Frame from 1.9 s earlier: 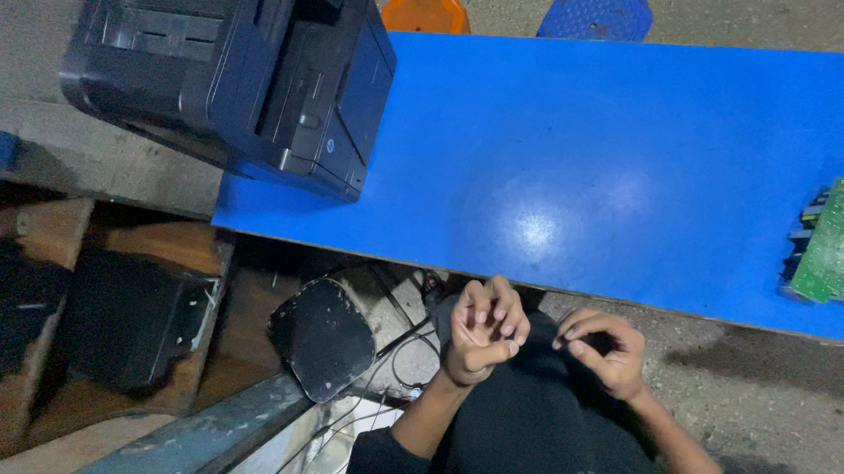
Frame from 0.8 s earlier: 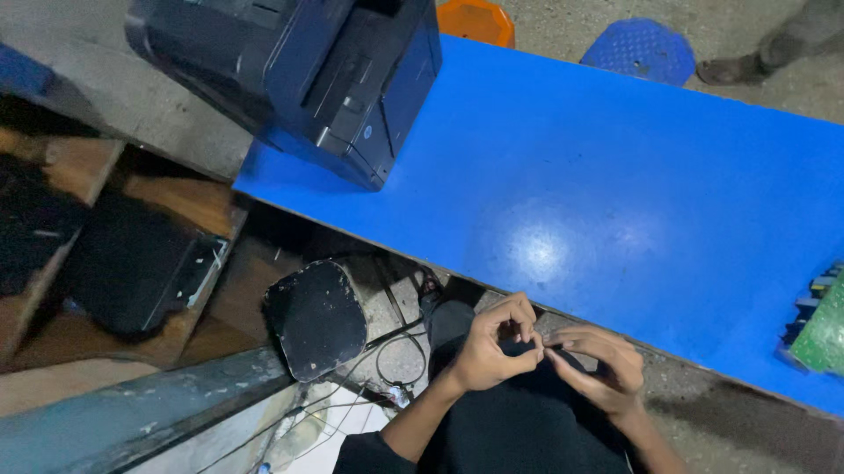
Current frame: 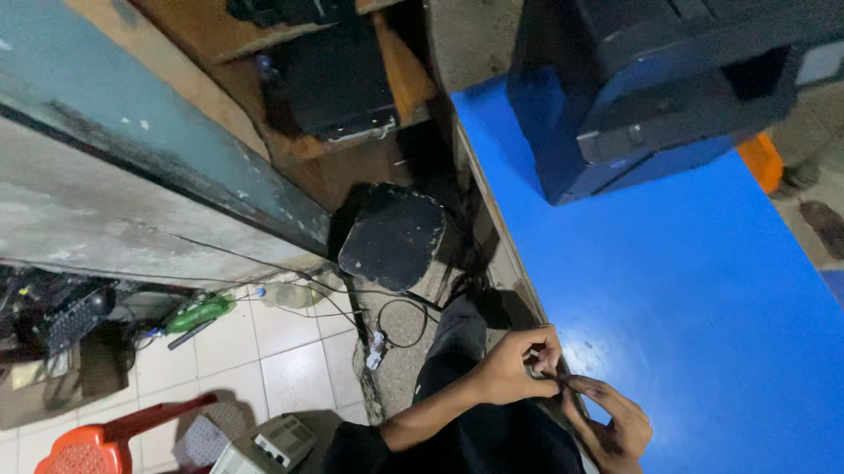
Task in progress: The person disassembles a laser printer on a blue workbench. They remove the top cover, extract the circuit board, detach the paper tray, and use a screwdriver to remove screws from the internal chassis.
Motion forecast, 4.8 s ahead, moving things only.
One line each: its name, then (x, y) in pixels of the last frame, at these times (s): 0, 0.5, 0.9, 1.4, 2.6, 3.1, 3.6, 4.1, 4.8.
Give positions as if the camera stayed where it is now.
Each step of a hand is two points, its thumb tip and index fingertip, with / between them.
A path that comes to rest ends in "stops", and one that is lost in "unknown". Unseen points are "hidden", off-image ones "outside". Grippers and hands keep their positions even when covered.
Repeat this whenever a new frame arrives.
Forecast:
small black laser printer with open side: (330, 82) (330, 82) (330, 82) (438, 122) (409, 130) (399, 124) (460, 150) (496, 227) (517, 419)
left hand: (555, 390)/(547, 367) (445, 265)/(448, 249) (391, 139)/(362, 138) (409, 114)/(380, 119) (356, 137)/(354, 147) (360, 147)/(358, 155) (402, 195)/(392, 200) (411, 249)/(432, 244) (428, 347)/(455, 349)
right hand: (560, 392)/(592, 385) (459, 271)/(464, 249) (477, 170)/(481, 166) (473, 125)/(468, 126) (443, 118)/(433, 133) (442, 119)/(431, 135) (494, 130)/(478, 146) (570, 280)/(547, 279) outside/(584, 450)

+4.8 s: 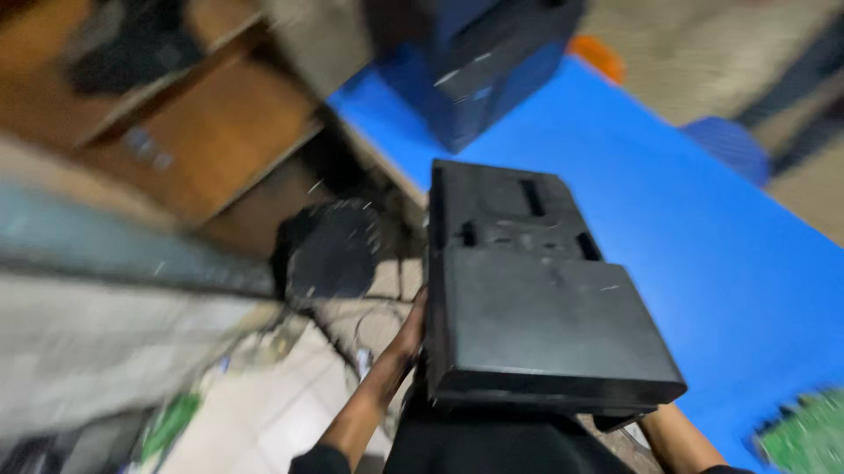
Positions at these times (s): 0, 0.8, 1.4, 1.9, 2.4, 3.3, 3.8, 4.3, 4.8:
small black laser printer with open side: (534, 290) (692, 381) (751, 375) (790, 324) (783, 293) (828, 290) stops
orange and green circuit board: (807, 437) (807, 437) (807, 437) (807, 437) (807, 437) (807, 437) (829, 449) outside outside
left hand: (424, 289)/(448, 285) (591, 300)/(602, 334) (662, 290)/(674, 321) (709, 215)/(721, 244) (714, 197)/(724, 228) (688, 220)/(685, 211) (647, 228)/(646, 222) (643, 259)/(635, 246) (823, 411)/(827, 399)
right hand: (623, 322)/(594, 317) (746, 459)/(711, 431) (808, 433)/(778, 403) (833, 366)/(803, 345) (804, 338)/(767, 321) (775, 398)/(773, 386) (748, 437)/(808, 458) outside outside

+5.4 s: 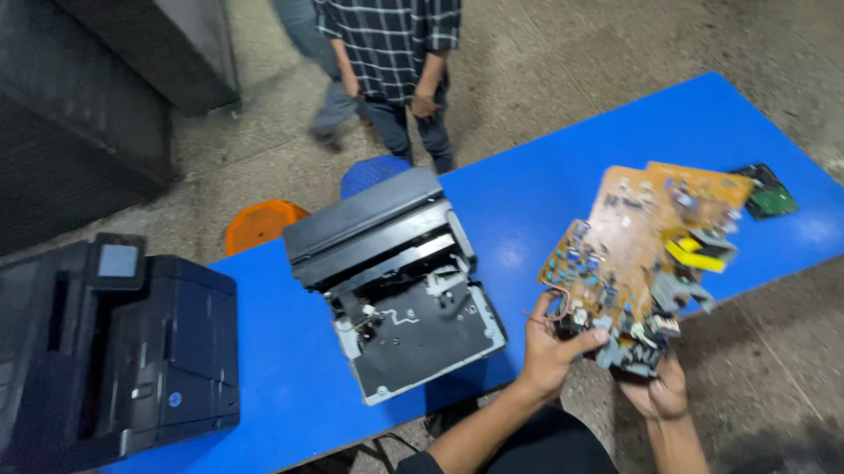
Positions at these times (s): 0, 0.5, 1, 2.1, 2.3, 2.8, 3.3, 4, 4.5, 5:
orange and green circuit board: (644, 263) (547, 380) (430, 419) (426, 375) (428, 374) (425, 369) (418, 363) (385, 368) (384, 364) (373, 357)
left hand: (602, 334)/(579, 290) (472, 427)/(474, 385) (365, 442)/(360, 385) (343, 340)/(341, 325) (352, 338)/(347, 325) (345, 326)/(340, 324) (314, 346)/(304, 333) (362, 442)/(344, 377) (366, 435)/(348, 372) (371, 431)/(357, 372)
right hand: (651, 356)/(645, 316) (569, 435)/(551, 381) (495, 433)/(468, 435) (451, 388)/(435, 382) (452, 387)/(435, 381) (449, 381)/(432, 378) (447, 382)/(436, 373) (437, 381)/(421, 376) (440, 400)/(436, 399) (480, 403)/(492, 372)

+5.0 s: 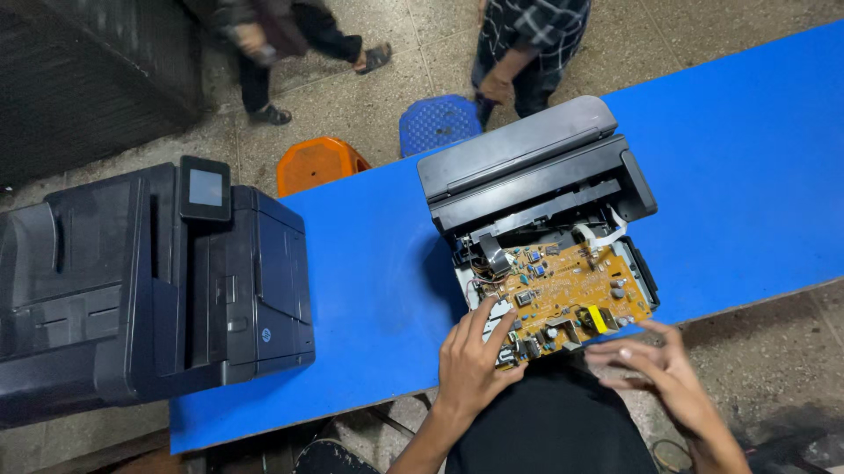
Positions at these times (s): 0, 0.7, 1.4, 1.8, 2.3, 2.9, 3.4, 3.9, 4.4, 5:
orange and green circuit board: (561, 298) (570, 289) (571, 282) (575, 275) (576, 275) (564, 274) (561, 276) (560, 273) (559, 270) (556, 268)
left hand: (524, 371)/(512, 313) (530, 361)/(519, 308) (531, 350)/(516, 309) (539, 351)/(519, 302) (536, 339)/(501, 291) (522, 334)/(487, 294) (516, 338)/(486, 293) (517, 334)/(475, 288) (519, 332)/(477, 287) (520, 332)/(487, 292)
right hand: (634, 349)/(637, 319) (639, 323)/(650, 280) (643, 316)/(662, 281) (652, 307)/(659, 275) (658, 291)/(663, 252) (645, 289)/(642, 255) (632, 279)/(634, 241) (625, 255)/(622, 226) (628, 248)/(619, 233) (629, 241)/(623, 224)

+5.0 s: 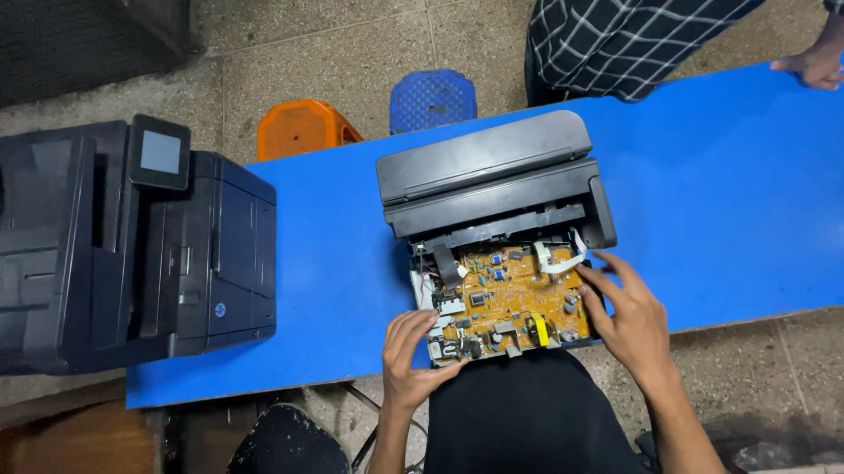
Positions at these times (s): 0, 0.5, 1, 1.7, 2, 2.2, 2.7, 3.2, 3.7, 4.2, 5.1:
orange and green circuit board: (508, 302) (509, 305) (518, 304) (526, 311) (520, 309) (511, 307) (505, 305) (510, 302) (507, 307) (525, 299) (515, 304)
left hand: (465, 358)/(436, 317) (467, 359)/(434, 320) (463, 366)/(438, 329) (472, 368)/(441, 328) (467, 366)/(438, 328) (465, 367)/(432, 328) (465, 365)/(430, 325) (469, 361)/(439, 321) (467, 364)/(435, 320) (396, 286)/(360, 255) (464, 371)/(448, 306)
right hand: (583, 286)/(581, 267) (546, 271)/(563, 267) (557, 272)/(564, 247) (597, 302)/(609, 280) (600, 307)/(615, 289) (530, 315)/(525, 295) (520, 271)/(522, 251) (533, 274)/(529, 249) (528, 273)/(522, 248) (628, 272)/(640, 242) (550, 356)/(545, 316)

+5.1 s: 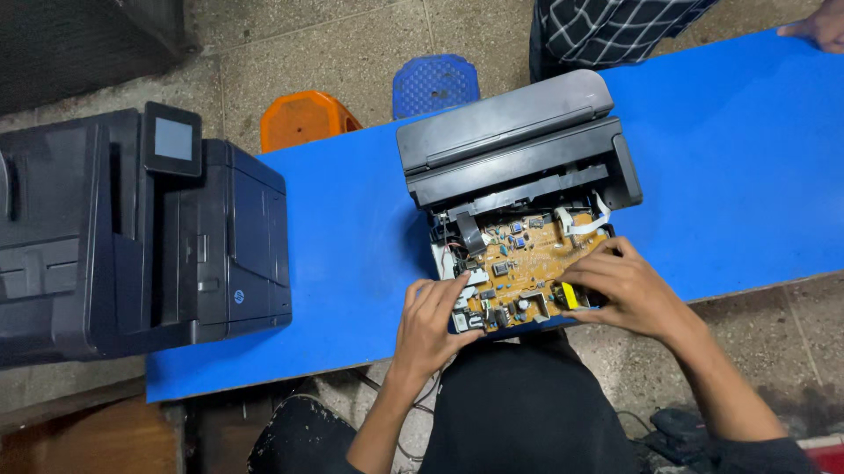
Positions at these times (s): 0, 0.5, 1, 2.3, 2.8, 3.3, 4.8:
small black laser printer with open side: (520, 184) (520, 184) (520, 184) (520, 184) (503, 214) (502, 234) (521, 330)
orange and green circuit board: (530, 274) (525, 323) (643, 430) (741, 234) stops
left hand: (483, 339)/(465, 272) (473, 387)/(456, 316) (556, 465)/(561, 395) (412, 200)/(366, 175) (497, 197)/(474, 107) (499, 216)/(479, 119) (520, 457)/(533, 467)
right hand: (568, 320)/(563, 280) (577, 381)/(567, 331) outside/(694, 452) (710, 246)/(752, 244) (594, 287)/(605, 257) (535, 324)/(530, 312) (529, 399)/(504, 393)

